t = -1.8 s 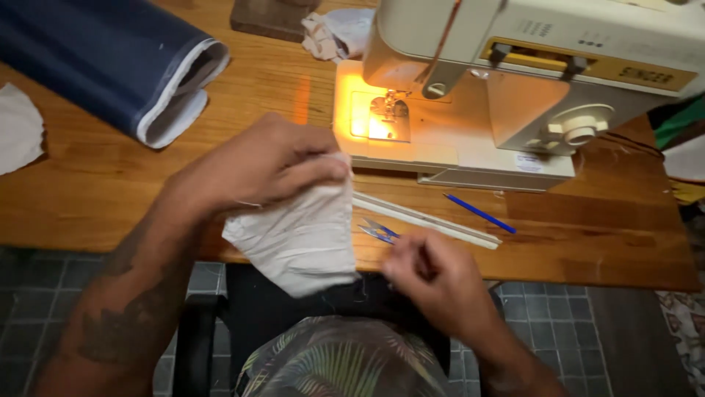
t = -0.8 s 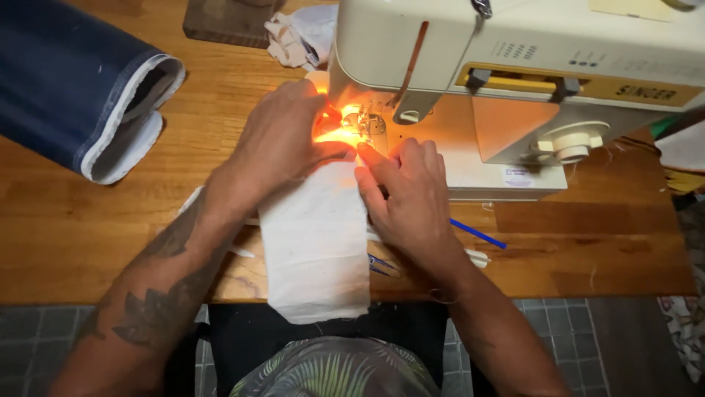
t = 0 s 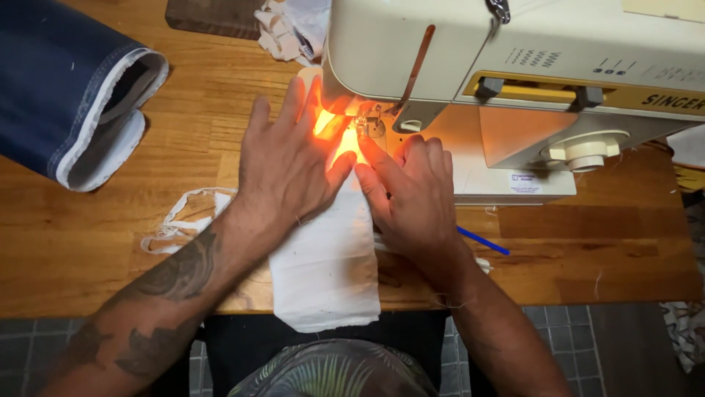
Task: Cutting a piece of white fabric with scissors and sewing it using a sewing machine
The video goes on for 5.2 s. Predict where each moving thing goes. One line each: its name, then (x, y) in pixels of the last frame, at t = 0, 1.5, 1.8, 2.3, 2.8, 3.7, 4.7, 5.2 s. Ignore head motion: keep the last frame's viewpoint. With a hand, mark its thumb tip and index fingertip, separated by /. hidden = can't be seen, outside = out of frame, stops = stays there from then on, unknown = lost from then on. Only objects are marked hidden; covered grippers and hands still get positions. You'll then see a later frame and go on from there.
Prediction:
gray stitch-width slider knob: (489, 87) (489, 87) (489, 87) (489, 87) (490, 90) (503, 88) stops
left hand: (353, 155)/(352, 98) (350, 185)/(349, 136) (351, 184)/(348, 139) (351, 188)/(349, 140) (351, 190)/(349, 140) (351, 190)/(348, 144) (344, 184)/(350, 140) (345, 184)/(350, 138)
right hand: (361, 168)/(359, 136) (429, 121)/(430, 106) (428, 125)/(428, 102) (412, 129)/(410, 137) (489, 89)/(502, 96) (363, 193)/(371, 161) (356, 200)/(365, 161) (362, 201)/(366, 161)

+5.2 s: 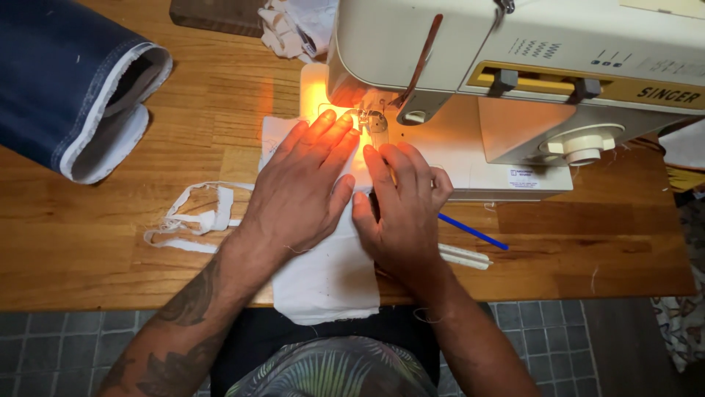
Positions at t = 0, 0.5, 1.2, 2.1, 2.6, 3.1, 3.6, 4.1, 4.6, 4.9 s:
left hand: (348, 179)/(353, 134) (348, 175)/(356, 130) (389, 133)/(372, 119) (300, 205)/(300, 204) (303, 261)/(307, 266) (317, 269)/(317, 276) (316, 266)/(316, 275) (325, 218)/(327, 227) (324, 240)/(321, 257) (319, 249)/(318, 270)
right hand: (365, 196)/(369, 156) (361, 189)/(369, 149) (361, 193)/(370, 158) outside (417, 206)/(415, 199) (406, 168)/(402, 146) outside outside (338, 290)/(296, 268) (329, 246)/(321, 244)

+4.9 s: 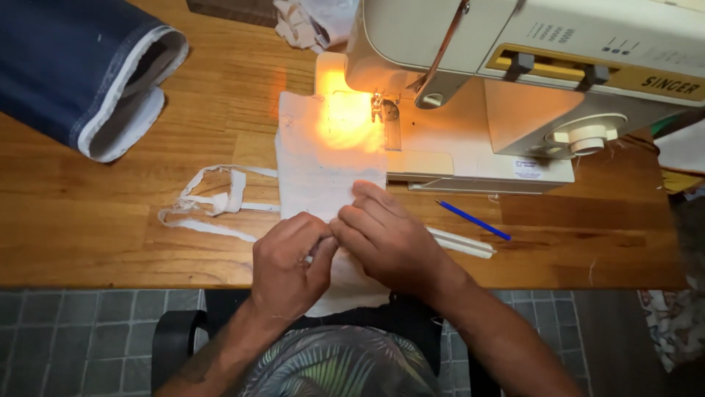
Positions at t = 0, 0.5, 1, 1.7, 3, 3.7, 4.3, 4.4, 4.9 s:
left hand: (333, 229)/(332, 250) (384, 190)/(382, 151) (404, 122)/(404, 129) (384, 176)/(391, 183) (378, 180)/(381, 177) (364, 236)/(371, 238) (343, 213)/(339, 207) (345, 206)/(340, 201) (326, 178)/(321, 175)
right hand: (344, 225)/(335, 225) (348, 250)/(347, 253) (367, 254)/(356, 241) (400, 277)/(388, 269) (353, 263)/(346, 271) (367, 230)/(335, 214) (344, 210)/(343, 212) (346, 206)/(345, 209) (362, 183)/(365, 181)

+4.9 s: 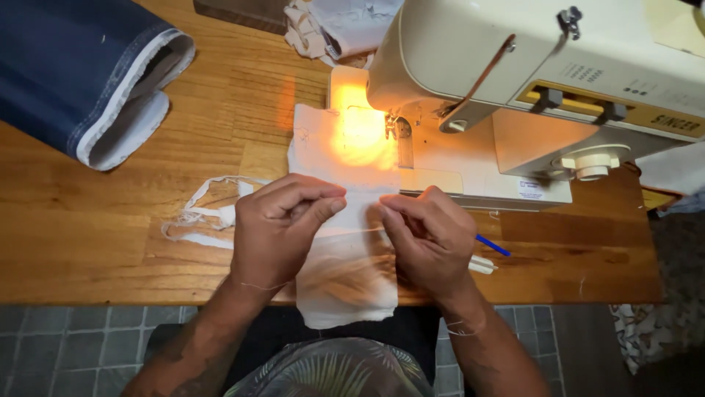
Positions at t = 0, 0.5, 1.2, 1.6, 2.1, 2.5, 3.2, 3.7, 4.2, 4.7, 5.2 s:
left hand: (345, 194)/(341, 192) (317, 205)/(313, 204) (311, 203)/(313, 205) (313, 205)/(309, 203) (314, 208)/(308, 204) (316, 205)/(312, 203) (385, 126)/(357, 134) (393, 113)/(382, 119) (341, 89)/(340, 84) (384, 143)/(376, 139) (387, 149)/(372, 145)
right hand: (381, 202)/(385, 200) (407, 153)/(403, 153) (399, 143)/(399, 147) (399, 138)/(399, 147) (398, 135)/(400, 143) (400, 135)/(400, 138) (385, 125)/(400, 126) (387, 134)/(396, 121) (478, 161)/(449, 171) (458, 122)/(454, 112) (442, 137)/(441, 129)

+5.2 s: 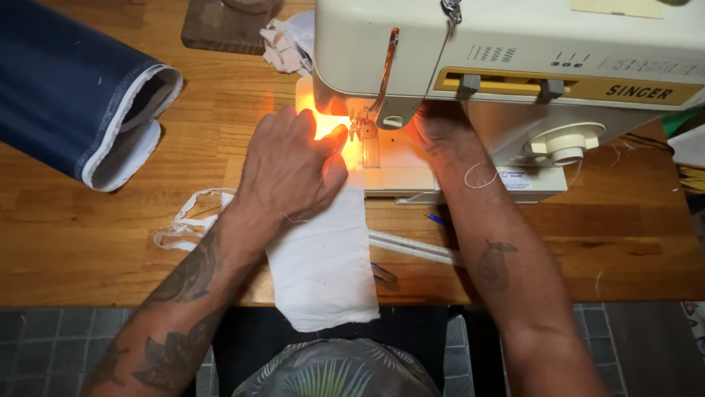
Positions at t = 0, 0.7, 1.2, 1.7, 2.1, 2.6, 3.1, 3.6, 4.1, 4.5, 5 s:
white fabric piece: (322, 229) (320, 225) (313, 239) (298, 261) (297, 259) (299, 266) (311, 265) (323, 247) (318, 236) (334, 248) (335, 242)
left hand: (340, 152)/(331, 150) (309, 112)/(315, 106) (319, 109)/(310, 114) (311, 118)/(310, 100) (320, 119)/(319, 95) (328, 236)/(294, 224) (309, 239)/(307, 227) (317, 187)/(304, 192) (308, 144)/(292, 131) (346, 190)/(344, 148) (346, 187)/(349, 145)
right hand: (426, 135)/(424, 127) (422, 130)/(423, 122) (351, 236)/(338, 227) (339, 270)/(326, 267) (341, 267)/(329, 263) (340, 268)/(329, 262) (347, 233)/(361, 220) (364, 192)/(372, 188) (357, 163)/(359, 150) (373, 157)/(370, 149) (402, 131)/(413, 150)

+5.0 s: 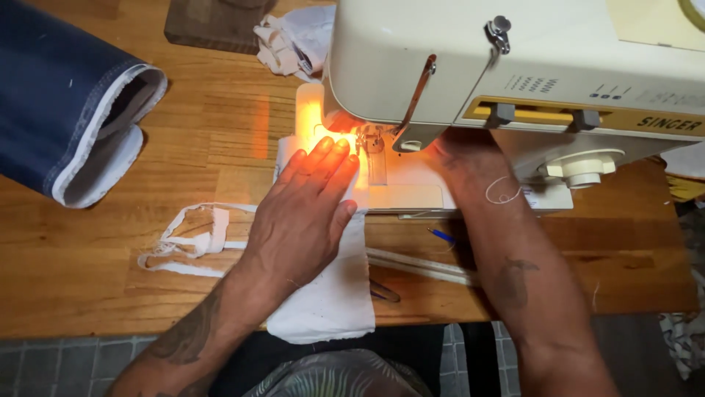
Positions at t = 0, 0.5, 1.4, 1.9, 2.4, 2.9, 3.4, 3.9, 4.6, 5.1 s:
white fabric piece: (336, 259) (336, 263) (337, 259) (339, 256) (335, 261) (329, 263) (326, 261) (325, 260) (325, 254) (327, 248)
left hand: (351, 205)/(355, 160) (347, 209)/(358, 164) (348, 206)/(357, 161) (350, 209)/(360, 165) (352, 208)/(353, 167) (348, 205)/(352, 170) (348, 203)/(355, 167) (348, 205)/(356, 165) (347, 200)/(352, 156) (348, 190)/(351, 143)
right hand: (409, 144)/(421, 166) (410, 158)/(416, 171) (408, 171)/(411, 180) (405, 147)/(407, 156) (397, 181)/(381, 173) (359, 208)/(364, 181) (358, 204)/(365, 181) (358, 204)/(365, 179) (365, 202)/(365, 179) (365, 203)/(365, 180)

